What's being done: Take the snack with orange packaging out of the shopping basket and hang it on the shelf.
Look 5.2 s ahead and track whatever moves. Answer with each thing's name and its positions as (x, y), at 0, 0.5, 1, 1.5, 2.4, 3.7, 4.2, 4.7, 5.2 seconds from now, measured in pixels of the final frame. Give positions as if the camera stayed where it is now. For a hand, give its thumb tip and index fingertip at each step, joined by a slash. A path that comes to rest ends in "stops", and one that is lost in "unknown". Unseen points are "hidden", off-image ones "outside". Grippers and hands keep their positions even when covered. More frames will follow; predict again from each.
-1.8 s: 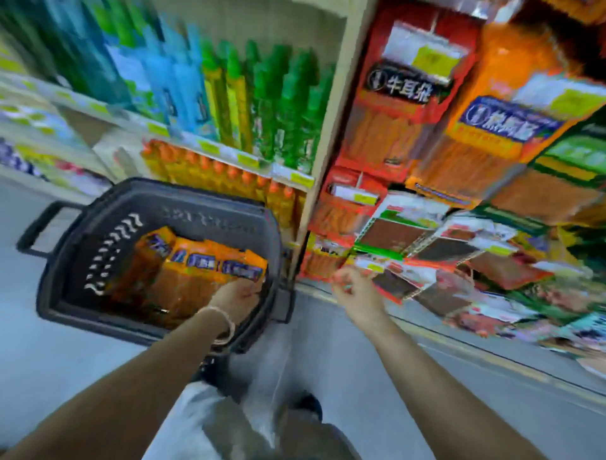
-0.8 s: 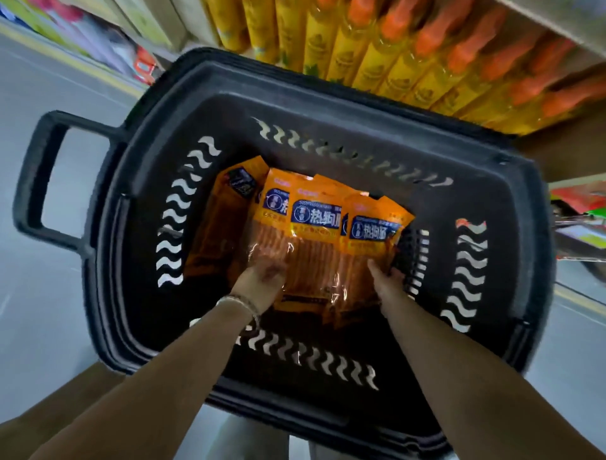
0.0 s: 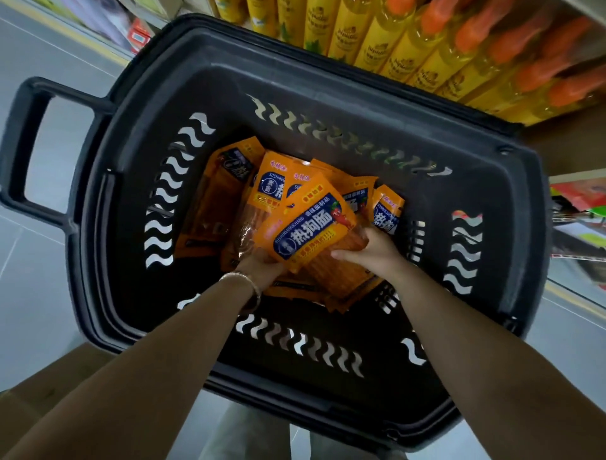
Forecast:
orange snack packet with blue label: (319, 242) (276, 239) (263, 235) (302, 231) hidden hidden hidden hidden hidden
orange snack packet with blue label: (335, 236) (351, 238) (353, 244) (473, 268) hidden hidden hidden hidden hidden
left hand: (290, 266)/(287, 261) (266, 228)/(261, 228) (254, 222)/(246, 221) (283, 198)/(287, 234) unknown
right hand: (328, 252)/(345, 236) (352, 220)/(364, 222) (350, 240)/(364, 236) (513, 293)/(470, 280) unknown

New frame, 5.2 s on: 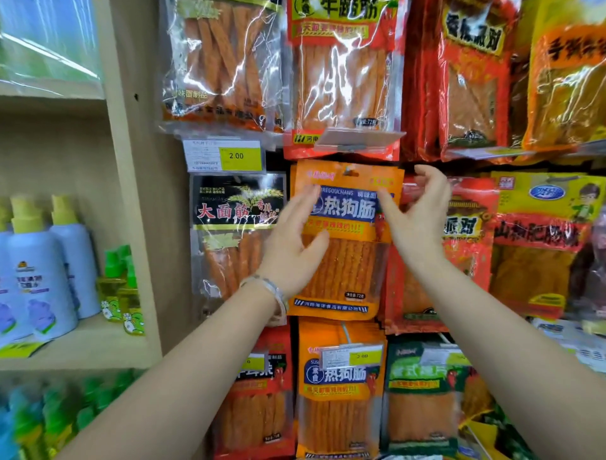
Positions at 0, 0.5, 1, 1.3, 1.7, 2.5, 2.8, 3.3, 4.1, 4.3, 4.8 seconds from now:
orange snack packet with blue label: (341, 239) (333, 229) (329, 222) (329, 230) stops
left hand: (327, 228)/(321, 179) (333, 283)/(322, 236) (337, 279)/(322, 243) (323, 360)/(330, 344) outside outside outside outside outside outside outside
right hand: (383, 190)/(410, 172) (350, 258)/(345, 220) (356, 246)/(343, 221) (361, 322)/(355, 309) outside outside outside outside outside outside outside

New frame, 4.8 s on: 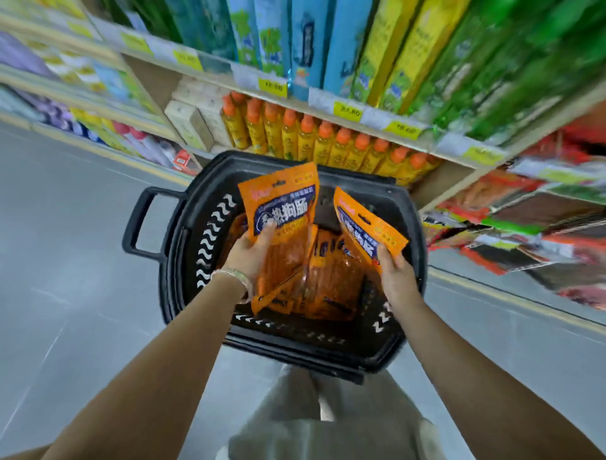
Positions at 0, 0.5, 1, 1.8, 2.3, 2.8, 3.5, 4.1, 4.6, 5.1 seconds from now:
orange snack packet with blue label: (281, 235) outside hidden hidden hidden hidden hidden hidden hidden hidden
orange snack packet with blue label: (367, 242) outside hidden hidden hidden hidden hidden hidden hidden hidden
left hand: (271, 220)/(268, 227) outside unknown
right hand: (380, 244)/(374, 245) outside unknown

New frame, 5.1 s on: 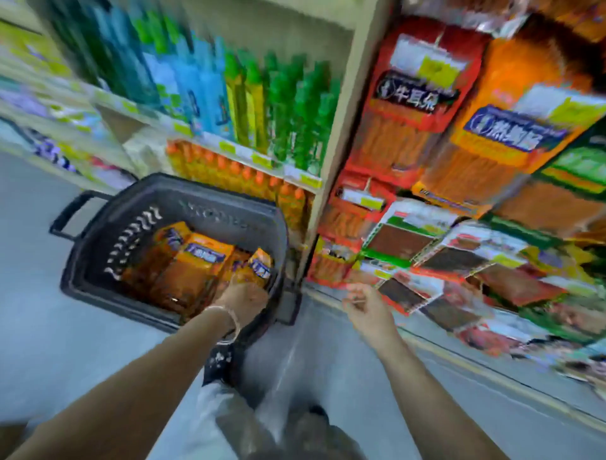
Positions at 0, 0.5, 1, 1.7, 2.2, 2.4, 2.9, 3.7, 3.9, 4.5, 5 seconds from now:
orange snack packet with blue label: (191, 272) (191, 272) (193, 267) (194, 262) (184, 266) (182, 265) (178, 253) (277, 164) (376, 147) outside outside
orange snack packet with blue label: (251, 273) (251, 273) (251, 273) (251, 273) (248, 287) (229, 281) (224, 274) (386, 221) (543, 227) outside outside
left hand: (265, 296)/(265, 295) (162, 275)/(165, 276) (166, 270)/(168, 272) (186, 254)/(183, 261) (180, 261)/(177, 267) (179, 261)/(176, 267) (173, 245)/(176, 247) (254, 122)/(248, 148) (364, 65)/(365, 93) outside outside
right hand: (346, 305)/(346, 291) (199, 283)/(201, 275) (207, 271)/(219, 281) (205, 261)/(209, 258) (245, 281)/(258, 283) (235, 276)/(237, 281) (231, 271)/(237, 267) (418, 216)/(404, 218) outside/(585, 199) outside outside

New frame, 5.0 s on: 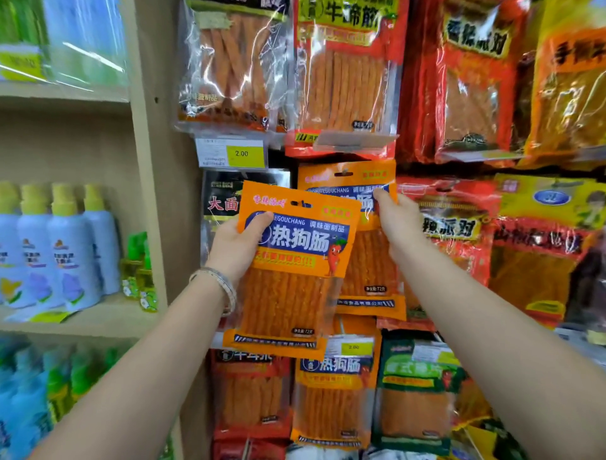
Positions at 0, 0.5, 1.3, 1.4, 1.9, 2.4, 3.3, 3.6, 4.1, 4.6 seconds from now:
orange snack packet with blue label: (292, 270) (318, 267) (355, 246) (345, 244) (339, 233) (331, 220) (306, 285) hidden hidden hidden
orange snack packet with blue label: (358, 237) (347, 174) (347, 174) hidden hidden hidden hidden hidden hidden hidden
left hand: (270, 210)/(270, 223) (293, 206)/(299, 216) (317, 184)/(316, 137) (318, 193)/(310, 149) (329, 283)/(316, 238) (330, 261)/(313, 228) outside outside outside outside
right hand: (376, 190)/(367, 201) (369, 202)/(369, 224) (379, 173)/(375, 187) (377, 175)/(376, 189) (357, 262)/(363, 221) (359, 231)/(346, 200) outside outside outside outside

